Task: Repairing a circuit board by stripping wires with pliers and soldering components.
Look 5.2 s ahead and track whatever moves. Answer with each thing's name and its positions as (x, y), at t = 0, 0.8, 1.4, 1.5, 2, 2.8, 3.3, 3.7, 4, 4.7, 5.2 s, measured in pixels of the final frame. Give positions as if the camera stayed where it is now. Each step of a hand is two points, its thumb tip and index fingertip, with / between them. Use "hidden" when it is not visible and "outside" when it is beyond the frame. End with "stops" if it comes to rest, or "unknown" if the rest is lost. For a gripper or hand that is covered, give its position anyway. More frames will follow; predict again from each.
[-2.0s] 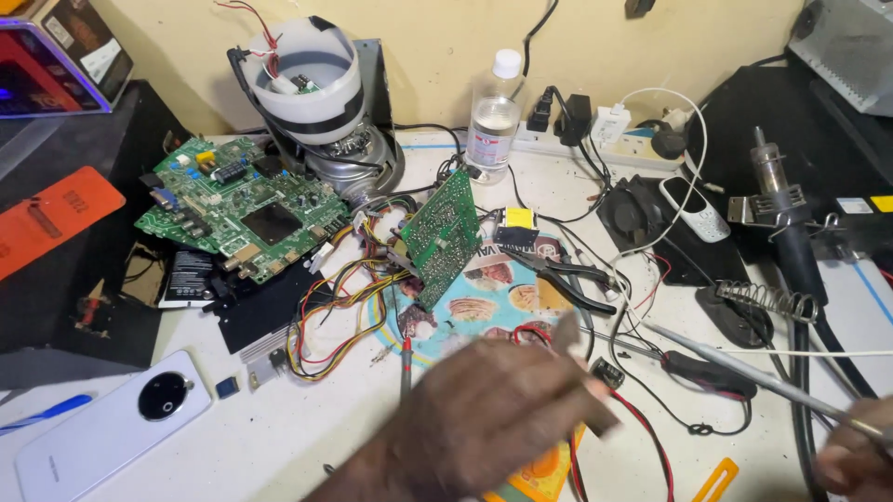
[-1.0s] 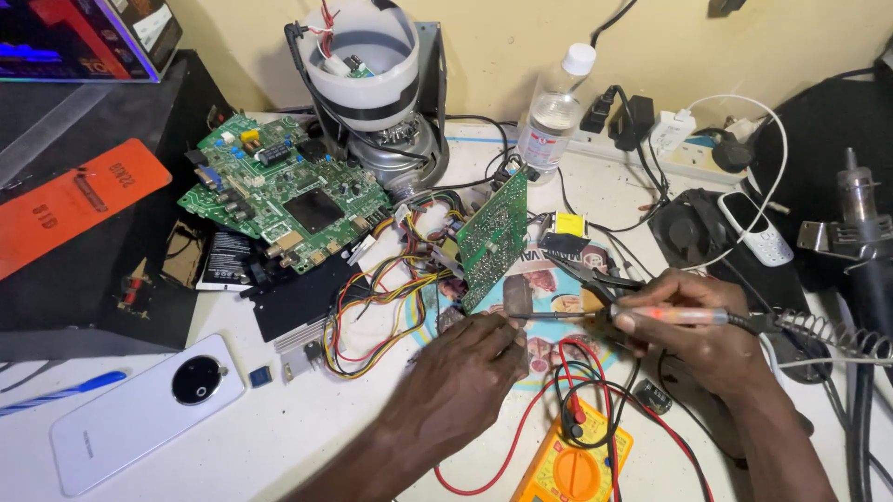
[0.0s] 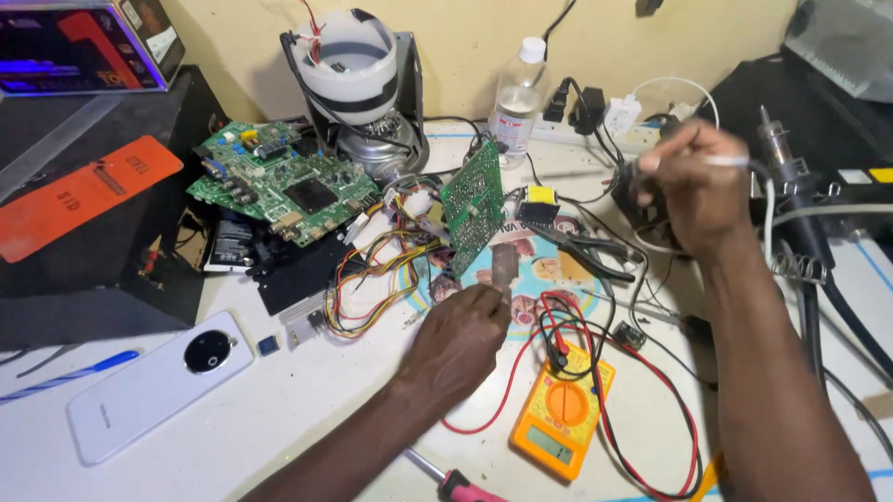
soldering iron with translucent handle: (656, 167) (615, 231) (634, 208) (630, 201) (636, 185) (633, 185) (631, 184) (618, 187) (627, 171) (592, 234) (583, 230)
power supply circuit board with colored wires: (472, 205) (472, 205) (478, 209) (475, 208) (565, 221) (557, 246) (551, 240) (539, 240) (524, 196) (471, 209) (476, 213)
left hand: (475, 323)/(504, 307) (461, 322)/(494, 306) (468, 241)/(453, 218) (471, 232)/(436, 180) (573, 265)/(591, 240) (544, 283)/(543, 223) (561, 280)/(559, 236) (540, 279)/(556, 250) (520, 236)/(510, 212) (422, 194)/(416, 195) (429, 197)/(423, 198)
right hand: (652, 158)/(669, 158) (588, 232)/(605, 235) (631, 200)/(637, 204) (639, 190)/(633, 194) (598, 204)/(626, 164) (592, 239)/(630, 172) (590, 237)/(631, 168) (582, 232)/(616, 172) (659, 190)/(635, 149) (604, 240)/(597, 222) (598, 229)/(593, 218)

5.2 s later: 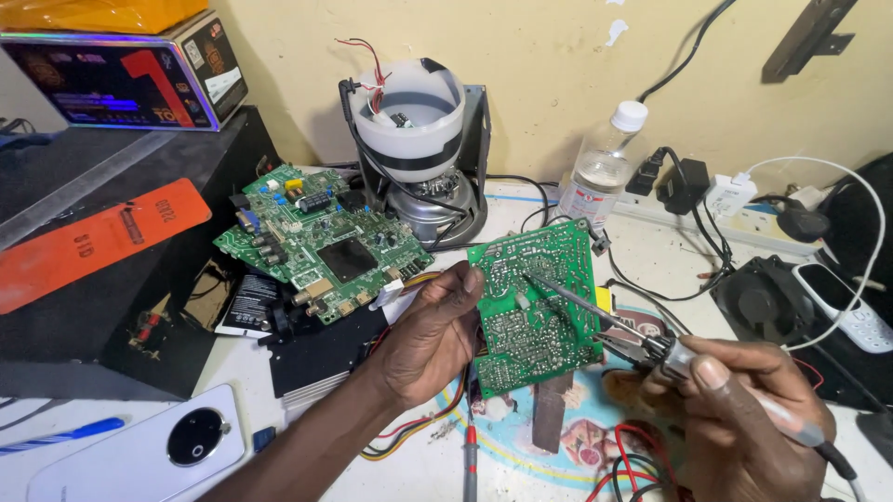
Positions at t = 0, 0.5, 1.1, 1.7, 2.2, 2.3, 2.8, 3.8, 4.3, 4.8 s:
soldering iron with translucent handle: (684, 360) (692, 358) (691, 355) (671, 369) (657, 375) (653, 377) (676, 366) (675, 353) (668, 352) (668, 354)
left hand: (479, 285)/(471, 284) (483, 284)/(476, 280) (484, 282)/(482, 280) (487, 283)/(484, 284) (485, 280)/(483, 283) (484, 280)/(484, 280) (490, 286)/(493, 279) stops
right hand: (710, 366)/(700, 343) (720, 366)/(707, 354) (696, 380)/(703, 344) (678, 384)/(693, 355) (651, 405)/(671, 372) (647, 408)/(664, 374) (686, 376)/(690, 344) (681, 366)/(669, 341) (677, 362)/(664, 342) (671, 371)/(669, 340)

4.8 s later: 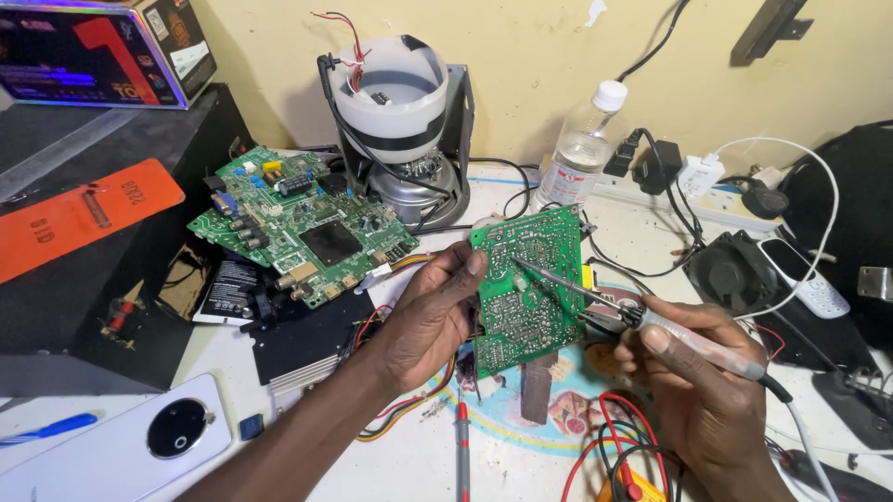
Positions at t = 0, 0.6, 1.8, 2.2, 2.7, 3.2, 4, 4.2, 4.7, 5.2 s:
soldering iron with translucent handle: (650, 322) (734, 303) (710, 358) (713, 348) (773, 320) (813, 312) (667, 356) (677, 360) (678, 359) (797, 307)
power supply circuit board with colored wires: (526, 289) (547, 309) (562, 336) (565, 334) (571, 325) (571, 325) (571, 325) (571, 325) (571, 325) (575, 340)
small white spool of solder wire: hidden (497, 238) (497, 238) (497, 238) (504, 233) (509, 282) (525, 456) (547, 466) (529, 451) (473, 409)
left hand: (481, 264)/(481, 255) (514, 295)/(521, 260) (568, 417)/(496, 283) (553, 424)/(501, 290) (511, 247)/(498, 218) (488, 177)/(492, 170) (562, 452)/(600, 425) (605, 489)/(622, 453) (607, 486)/(600, 435) (545, 386)/(532, 395)
right hand: (653, 338)/(651, 309) (743, 300)/(724, 285) (684, 357)/(713, 364) (698, 343)/(721, 352) (764, 315)/(783, 319) (809, 304)/(825, 310) (603, 448)/(621, 359) (628, 437)/(632, 365) (632, 434)/(648, 393) (818, 343)/(784, 277)

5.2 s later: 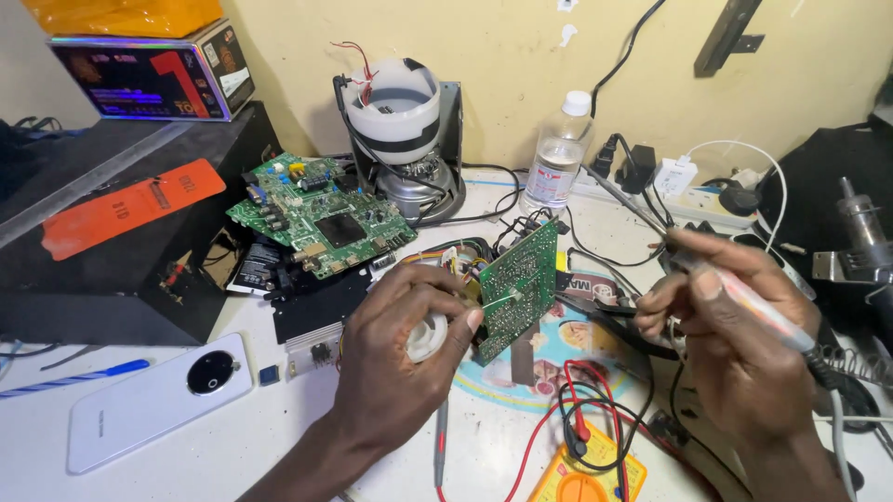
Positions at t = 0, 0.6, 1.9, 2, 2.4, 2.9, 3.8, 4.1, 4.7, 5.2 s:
soldering iron with translucent handle: (685, 257) (643, 285) (577, 314) stops
power supply circuit board with colored wires: (515, 290) (490, 283) (480, 277) stops
small white spool of solder wire: (426, 336) (380, 308) (365, 298) stops
left hand: (476, 313)/(468, 321) (428, 290)/(423, 304) (409, 289)/(400, 299) (409, 289)/(400, 298) (414, 290)/(402, 300) stops
right hand: (695, 281)/(680, 235) (661, 286)/(654, 279) (592, 310)/(588, 315) (592, 310)/(588, 313) (594, 304)/(594, 315) (590, 308)/(589, 317) (594, 300)/(593, 318) (595, 298)/(586, 309) (586, 324)/(580, 312) (589, 311)/(583, 319)

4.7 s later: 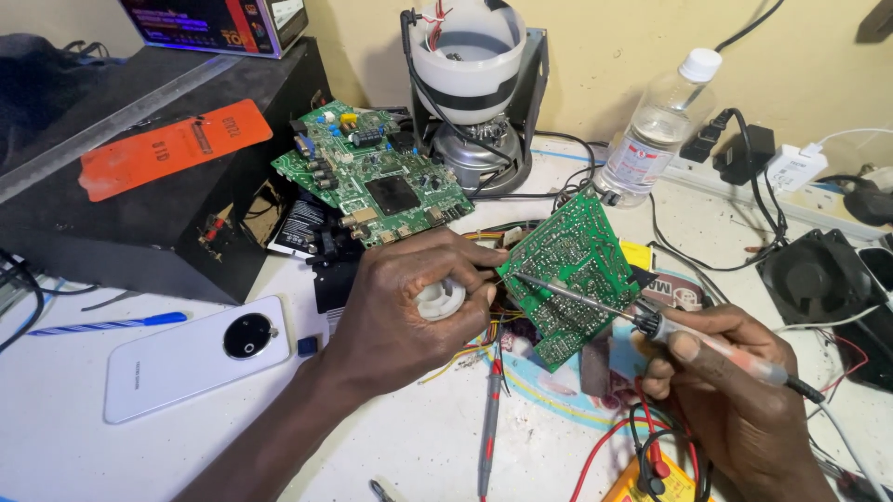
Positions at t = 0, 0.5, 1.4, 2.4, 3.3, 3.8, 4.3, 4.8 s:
soldering iron with translucent handle: (668, 330) (670, 329) (670, 330) (672, 329) (705, 325) (789, 305) (651, 368) (631, 379)
right hand: (681, 346)/(672, 328) (685, 330)/(674, 337) (686, 329)/(675, 335) (686, 332)/(675, 327) (735, 335)/(714, 319) (799, 309)/(812, 294) (648, 376)/(669, 353) (627, 390)/(639, 368)

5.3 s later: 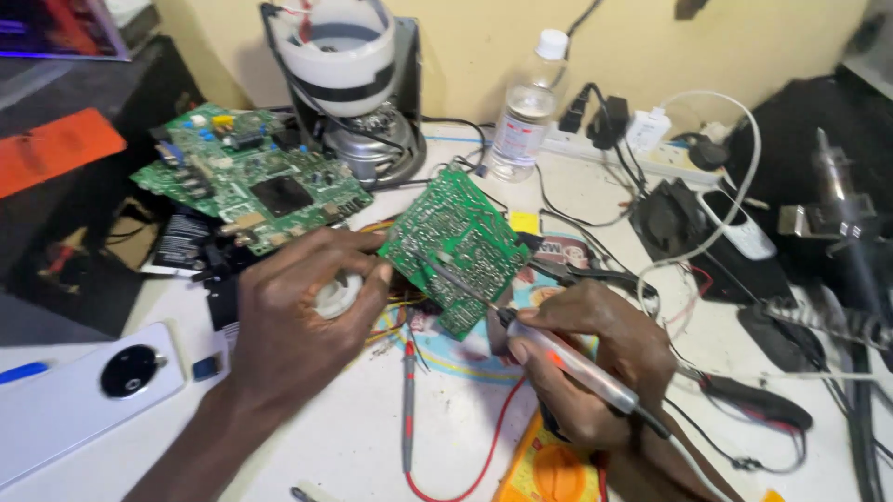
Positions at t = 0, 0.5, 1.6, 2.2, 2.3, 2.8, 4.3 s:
soldering iron with translucent handle: (522, 332) (534, 325) (560, 283) (558, 284) (557, 285) (620, 249) (627, 230)
power supply circuit board with colored wires: (453, 251) (463, 246) (445, 248) (447, 248) (447, 247) (446, 251) (484, 254)
small white spool of solder wire: (336, 296) (337, 293) (346, 302) (345, 300) (343, 300) (343, 300) (398, 355)
left hand: (380, 262)/(375, 275) (387, 262)/(386, 274) (390, 274)/(386, 288) (388, 273)/(387, 286) (388, 272)/(386, 285) (387, 275)/(386, 292) (457, 331)/(446, 336)
right hand: (522, 339)/(528, 319) (532, 338)/(538, 315) (567, 315)/(582, 287) (565, 310)/(581, 285) (564, 310)/(581, 288) (645, 278)/(660, 250) (675, 228)/(638, 193)

